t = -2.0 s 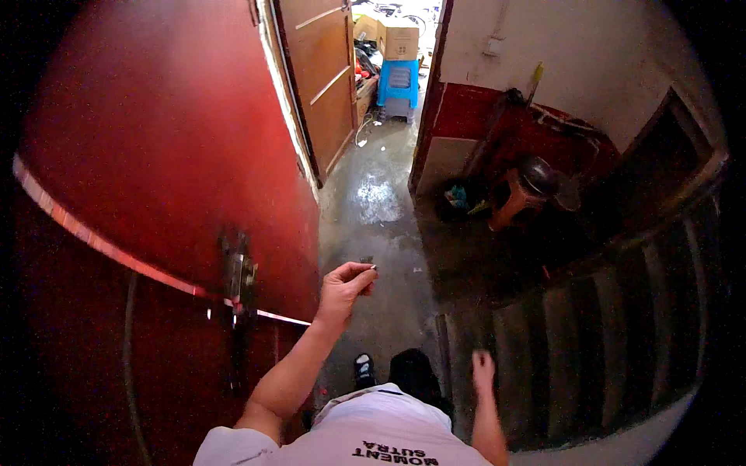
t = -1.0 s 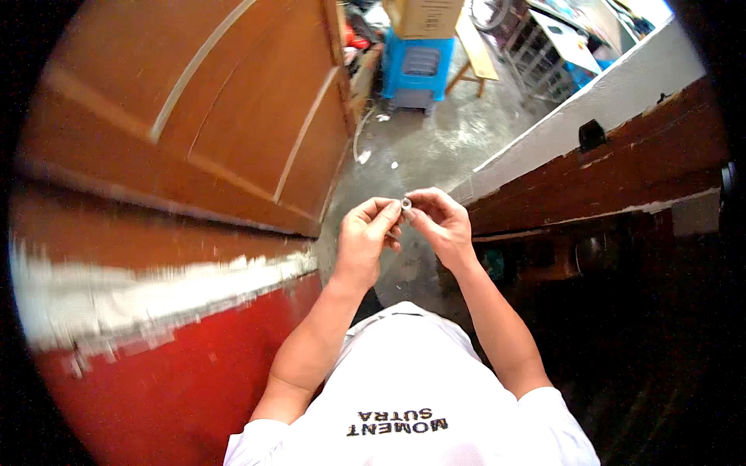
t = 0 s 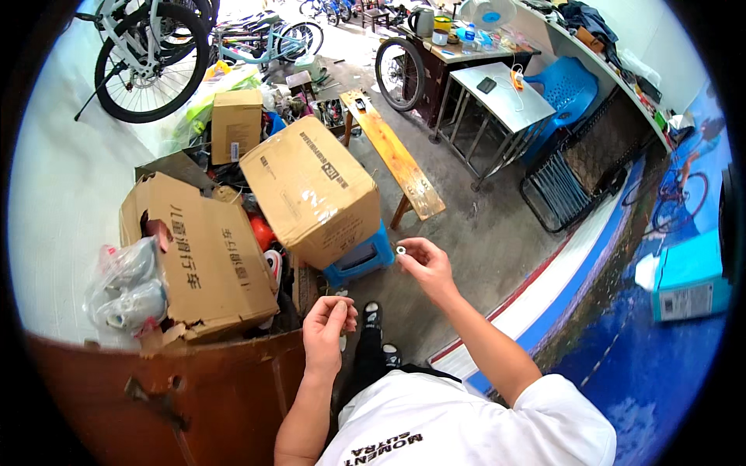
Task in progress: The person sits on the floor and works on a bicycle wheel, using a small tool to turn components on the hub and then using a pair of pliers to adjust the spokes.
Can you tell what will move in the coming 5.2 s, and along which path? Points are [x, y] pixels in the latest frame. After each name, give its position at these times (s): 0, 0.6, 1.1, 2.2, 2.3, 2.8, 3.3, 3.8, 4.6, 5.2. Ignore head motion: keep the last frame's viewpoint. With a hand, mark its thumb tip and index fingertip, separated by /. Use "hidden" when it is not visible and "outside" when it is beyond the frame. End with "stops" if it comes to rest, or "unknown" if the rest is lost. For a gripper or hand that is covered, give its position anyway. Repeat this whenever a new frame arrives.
small silver axle nut: [401, 250] [484, 178] [498, 119] [395, 52] [388, 46] [377, 28] [377, 19] [372, 20] [361, 40] hidden
left hand: [343, 301]/[351, 304] [453, 160]/[456, 166] [479, 113]/[480, 116] [376, 48]/[379, 50] [370, 43]/[372, 45] [355, 20]/[357, 22] [353, 12]/[353, 14] [358, 5]/[359, 7] [387, 49]/[398, 47] [389, 50]/[401, 44]
right hand: [400, 256]/[400, 247] [483, 182]/[484, 176] [500, 121]/[498, 118] [397, 52]/[395, 52] [389, 46]/[388, 46] [377, 27]/[377, 28] [375, 19]/[378, 20] [370, 19]/[372, 21] [360, 39]/[362, 41] [344, 49]/[345, 51]

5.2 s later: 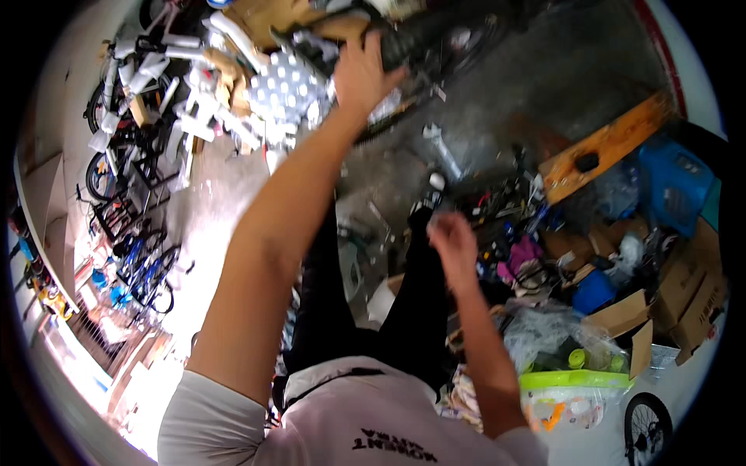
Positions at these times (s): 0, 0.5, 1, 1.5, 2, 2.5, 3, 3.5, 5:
bicycle wheel with knobby tire: [425, 70] [452, 59] [447, 88] [338, 168] [321, 178] [340, 181] [339, 186] stops
left hand: [407, 66]/[378, 24] [418, 90]/[400, 51] [399, 150]/[395, 120] [322, 214]/[290, 204] [297, 211]/[260, 206] [344, 225]/[297, 208] [342, 232]/[295, 219] stops
right hand: [431, 229]/[436, 220] [377, 172]/[381, 165] [366, 218]/[360, 212] [385, 221]/[381, 216] [389, 164]/[392, 156] [386, 158]/[388, 150] stops

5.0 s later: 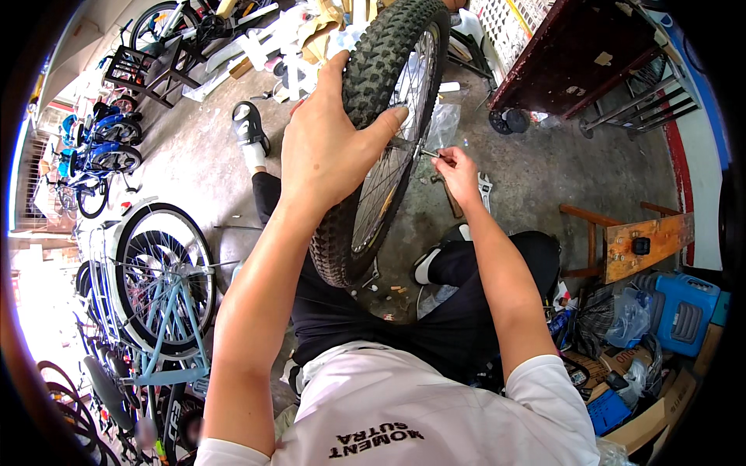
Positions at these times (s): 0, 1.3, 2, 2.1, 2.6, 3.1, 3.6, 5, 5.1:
bicycle wheel with knobby tire: [380, 140] [364, 140] [365, 146] [365, 146] [370, 151] [375, 154] [371, 157] stops
left hand: [396, 114]/[341, 61] [358, 133]/[361, 131] [359, 136]/[358, 140] [356, 139]/[355, 143] [356, 143]/[356, 147] [355, 145]/[355, 149] stops

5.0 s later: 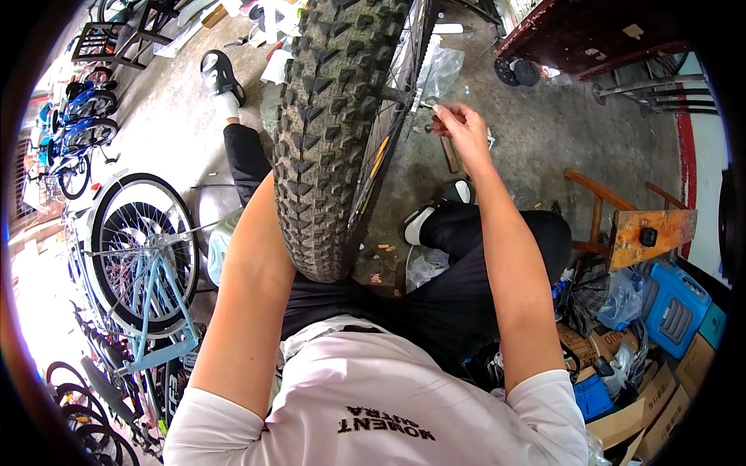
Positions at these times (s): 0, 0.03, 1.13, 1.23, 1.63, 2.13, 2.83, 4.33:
bicycle wheel with knobby tire: [353, 107] [353, 107] [350, 108] [350, 109] [345, 110] [346, 110] [350, 106] [330, 99]
right hand: [438, 109]/[437, 108] [437, 110]/[436, 109] [436, 114]/[440, 105] [435, 114]/[440, 106] [436, 106]/[431, 115] [443, 97]/[433, 126] [446, 120]/[440, 104] [428, 114]/[435, 109]

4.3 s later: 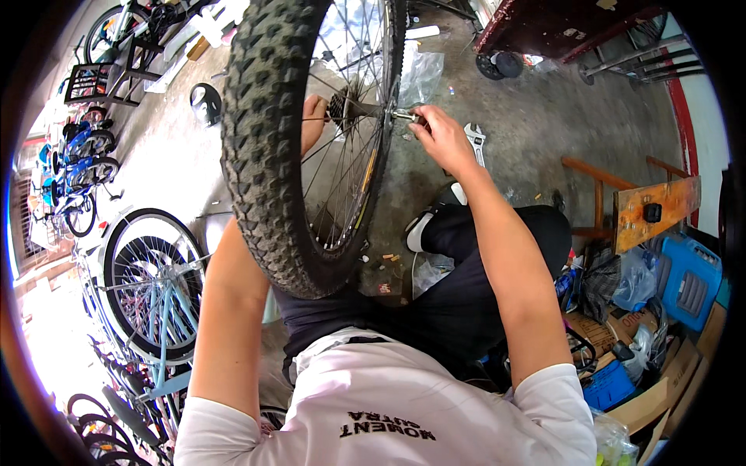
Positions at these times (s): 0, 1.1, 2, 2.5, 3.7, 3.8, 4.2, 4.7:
small silver axle nut: [415, 118] [422, 119] [417, 117] [419, 113] [356, 99] [357, 98] [391, 101] hidden
bicycle wheel with knobby tire: [317, 119] [326, 120] [318, 119] [322, 110] [290, 110] [291, 110] [301, 116] [300, 160]
left hand: [326, 100]/[327, 106] [332, 108]/[332, 104] [330, 109]/[328, 108] [332, 108]/[334, 96] [178, 66]/[159, 44] [179, 62]/[159, 43] [224, 43]/[201, 16] [280, 40]/[227, 2]
right hand: [414, 122]/[421, 116] [422, 113]/[417, 131] [418, 112]/[425, 132] [429, 103]/[417, 104] [364, 111]/[354, 97] [364, 108]/[355, 96] [395, 95]/[390, 92] outside

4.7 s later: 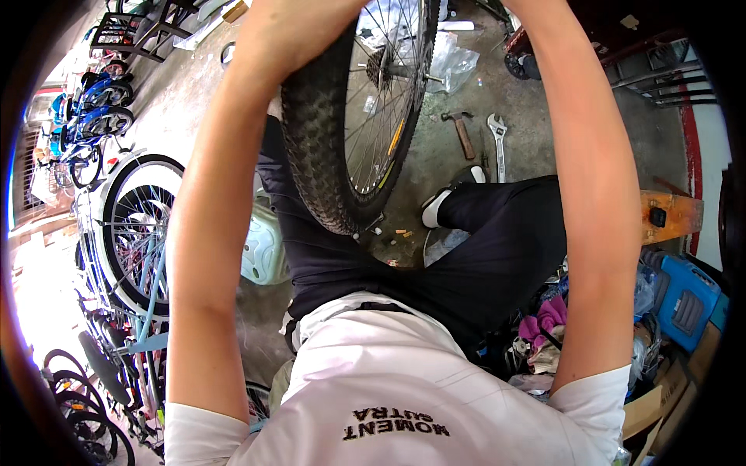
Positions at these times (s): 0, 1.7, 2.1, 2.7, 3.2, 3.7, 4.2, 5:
bicycle wheel with knobby tire: [361, 82] hidden [394, 35] [385, 22] [366, 12] outside [377, 7] [391, 42]
silver socket-end wrench: [379, 201] [379, 201] [379, 201] [379, 201] [379, 201] [385, 186] outside outside
small dark flat wrench: hidden [349, 182] [403, 112] hidden hidden hidden outside [417, 115]
left hand: outside [356, 188]/[345, 190] [398, 121]/[396, 115] outside outside outside outside [417, 121]/[414, 122]

